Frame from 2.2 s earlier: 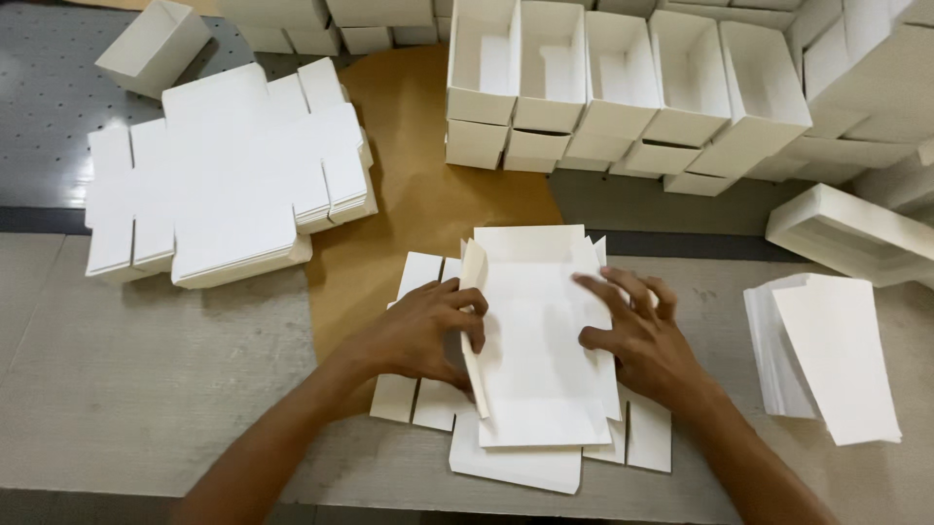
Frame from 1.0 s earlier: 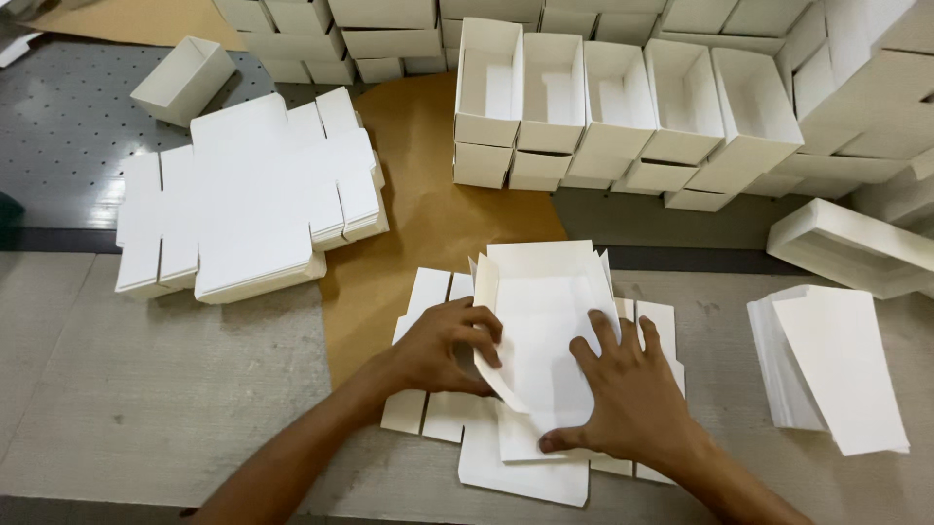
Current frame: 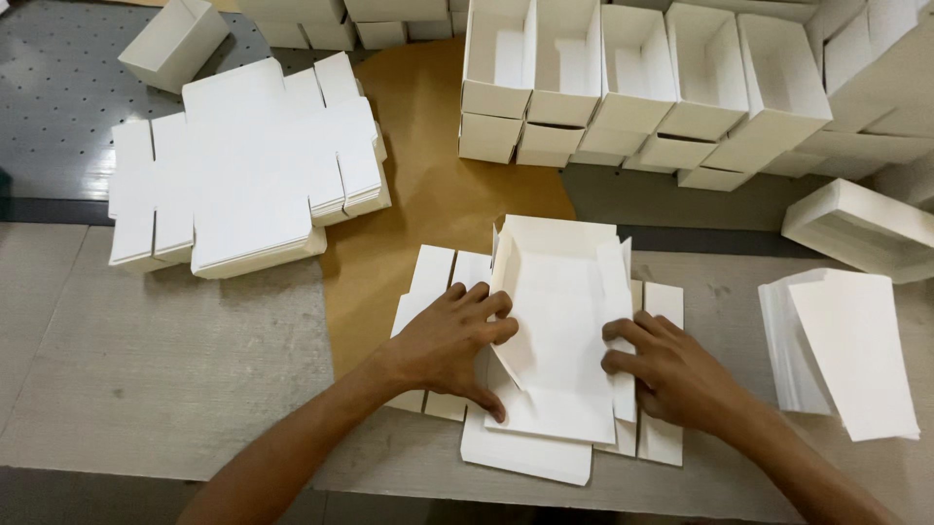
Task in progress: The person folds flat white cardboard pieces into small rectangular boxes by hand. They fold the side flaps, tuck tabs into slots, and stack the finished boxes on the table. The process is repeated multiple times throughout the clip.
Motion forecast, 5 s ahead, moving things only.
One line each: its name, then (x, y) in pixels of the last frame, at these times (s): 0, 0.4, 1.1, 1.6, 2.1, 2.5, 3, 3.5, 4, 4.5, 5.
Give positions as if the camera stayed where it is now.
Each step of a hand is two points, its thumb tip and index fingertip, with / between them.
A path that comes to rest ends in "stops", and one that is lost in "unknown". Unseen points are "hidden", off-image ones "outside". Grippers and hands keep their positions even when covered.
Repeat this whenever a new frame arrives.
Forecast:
white cardboard box: (559, 327) (560, 327) (561, 316) (550, 317) (553, 309) (556, 305) (552, 306) (557, 306) (557, 307) (552, 305) (558, 295)
left hand: (497, 428)/(493, 346) (495, 433)/(500, 348) (530, 408)/(525, 328) (518, 339)/(500, 336) (508, 339)/(537, 321) (510, 337)/(531, 332) (511, 336)/(528, 327) (520, 420)/(536, 354) (513, 350)/(522, 343) (511, 343)/(526, 339) (505, 374)/(535, 348)
right hand: (639, 379)/(612, 371) (627, 422)/(623, 390) (591, 381)/(608, 360) (592, 364)/(586, 339) (602, 336)/(588, 319) (597, 331)/(599, 317) (596, 339)/(573, 324) (604, 342)/(573, 337) (603, 457)/(564, 335) (611, 373)/(569, 332) (605, 350)/(576, 330)

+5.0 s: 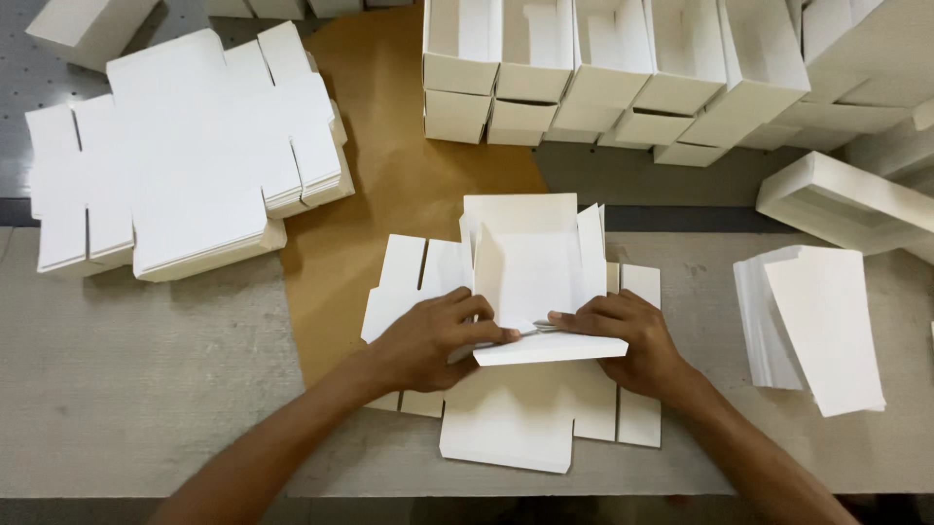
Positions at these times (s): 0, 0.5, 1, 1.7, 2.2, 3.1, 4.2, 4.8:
white cardboard box: (533, 283) (531, 267) (525, 268) (524, 266) (525, 266) (522, 286) (515, 273) (516, 270)
left hand: (480, 367)/(510, 340) (490, 334)/(486, 337) (461, 305)/(464, 281) (490, 337)/(476, 297) (503, 341)/(486, 271) (592, 282)/(575, 268) (485, 341)/(466, 333) (486, 327)/(464, 318)
right hand: (582, 337)/(552, 319) (593, 327)/(584, 298) (580, 325)/(577, 293) (567, 326)/(570, 283) (571, 326)/(581, 307) (568, 332)/(578, 312) (560, 330)/(590, 321) (548, 348)/(574, 339)

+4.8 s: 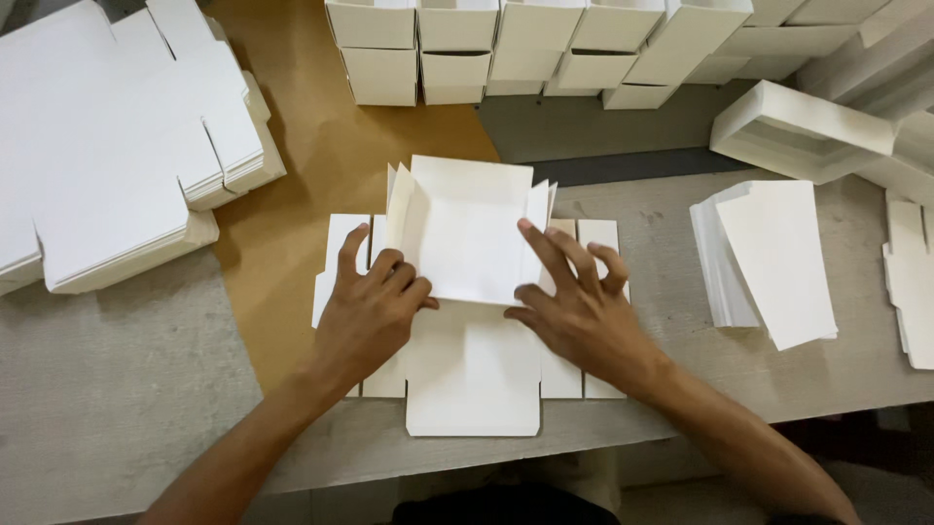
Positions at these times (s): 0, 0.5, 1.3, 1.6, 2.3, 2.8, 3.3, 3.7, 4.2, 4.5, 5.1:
white cardboard box: (466, 236) (469, 265) (472, 264) (468, 267) (474, 268) (463, 260) (459, 266) (454, 278) stops
left hand: (441, 299)/(417, 292) (469, 368)/(459, 341) (479, 358)/(460, 340) (487, 373)/(464, 333) (482, 375)/(472, 326) (456, 350)/(466, 328) (458, 348)/(450, 331) (478, 407)/(463, 345) (481, 400)/(452, 351) (465, 380)/(439, 358) (476, 397)/(433, 363)
right hand: (505, 313)/(532, 301) (489, 363)/(496, 345) (492, 377)/(494, 340) (496, 369)/(493, 351) (464, 402)/(488, 365) (464, 359)/(477, 341) (524, 329)/(504, 296) (491, 359)/(489, 347) (478, 351)/(483, 356) (478, 359)/(478, 357) (482, 358)/(481, 360)

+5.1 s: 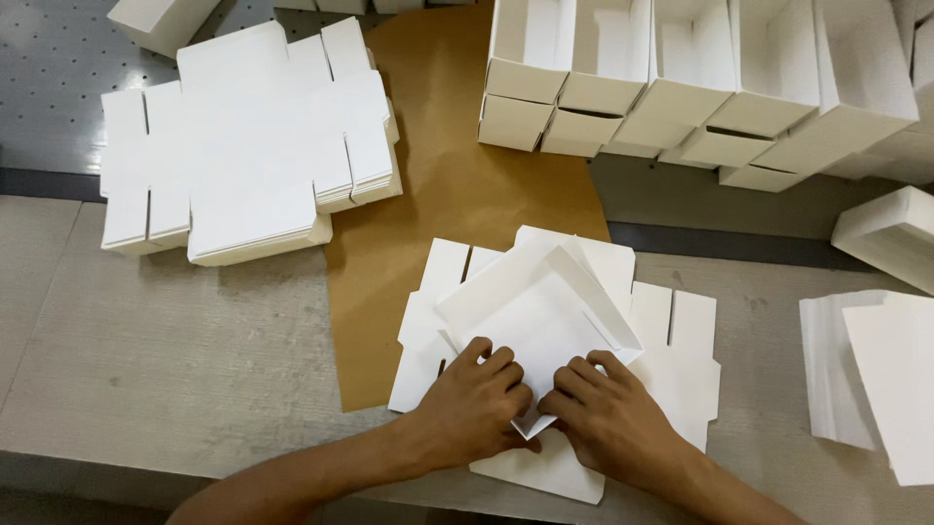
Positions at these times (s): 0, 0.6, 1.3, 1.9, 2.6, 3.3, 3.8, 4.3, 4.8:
white cardboard box: (536, 324) (543, 321) (548, 294) (594, 324) (591, 332) (562, 357) (556, 365) (557, 368) (558, 357)
left hand: (543, 447)/(506, 402) (544, 428)/(516, 413) (471, 333)/(511, 314) (517, 367)/(530, 358) (532, 388)/(516, 366) (503, 358)/(507, 354) (519, 415)/(493, 352) (507, 373)/(508, 356) (513, 365)/(531, 357)
right hand: (555, 409)/(555, 411) (559, 407)/(554, 405) (562, 454)/(556, 399) (555, 417)/(545, 384) (548, 416)/(559, 410) (619, 358)/(598, 355) (625, 432)/(593, 356) (587, 346)/(623, 366) (600, 357)/(584, 356)

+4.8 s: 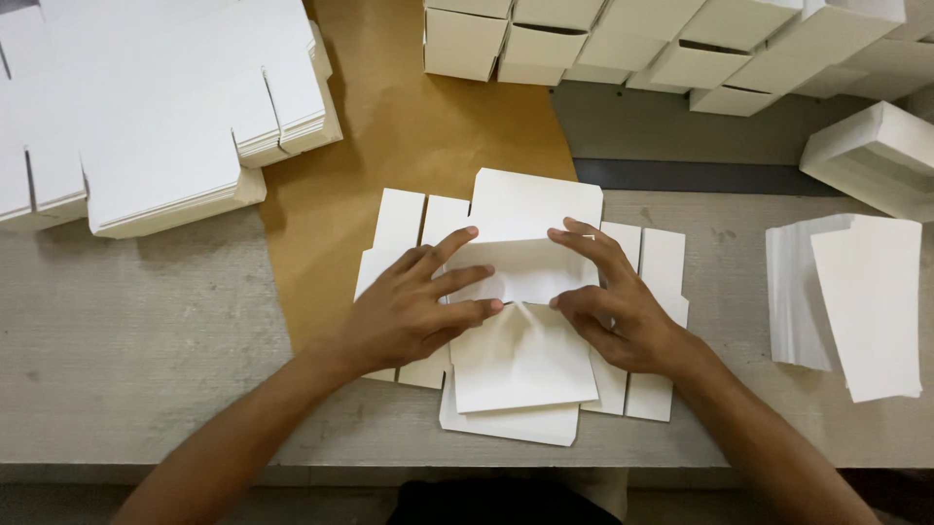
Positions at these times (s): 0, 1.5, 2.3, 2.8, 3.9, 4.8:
white cardboard box: (522, 309) (521, 282) (512, 281) (512, 277) (512, 284) (496, 298)
left hand: (476, 321)/(494, 312) (472, 332)/(474, 323) (482, 330)/(447, 298) (481, 312)/(451, 306) (434, 300)/(454, 308) (488, 345)/(484, 340)
right hand: (566, 306)/(549, 307) (580, 300)/(559, 276) (554, 318)/(572, 297) (547, 321)/(575, 311) (529, 335)/(547, 337) (498, 381)/(522, 353)

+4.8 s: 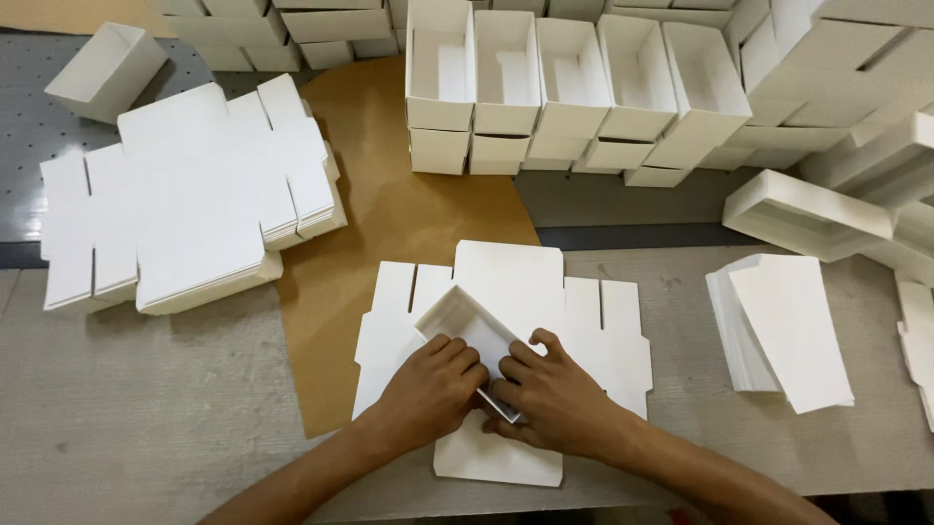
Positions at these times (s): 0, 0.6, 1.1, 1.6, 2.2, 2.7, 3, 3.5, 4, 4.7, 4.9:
white cardboard box: (479, 347) (472, 347) (479, 348) (510, 338) (509, 347) (509, 346) (510, 347) (504, 342) (508, 338) (489, 332) (497, 350)
left hand: (476, 392)/(471, 386) (494, 394)/(469, 388) (480, 393)/(457, 378) (494, 397)/(474, 389) (507, 406)/(477, 400) (502, 413)/(481, 398) (506, 410)/(480, 401) (502, 390)/(470, 386) (484, 382)/(491, 377) (465, 368)/(458, 356) (462, 368)/(468, 364)
right hand: (485, 422)/(505, 395) (501, 407)/(516, 391) (559, 372)/(516, 377) (484, 408)/(506, 380) (501, 395)/(514, 392) (502, 394)/(513, 389) (504, 398)/(512, 390) (505, 382)/(503, 379) (501, 384)/(514, 368) (542, 378)/(553, 354) (529, 414)/(523, 382)

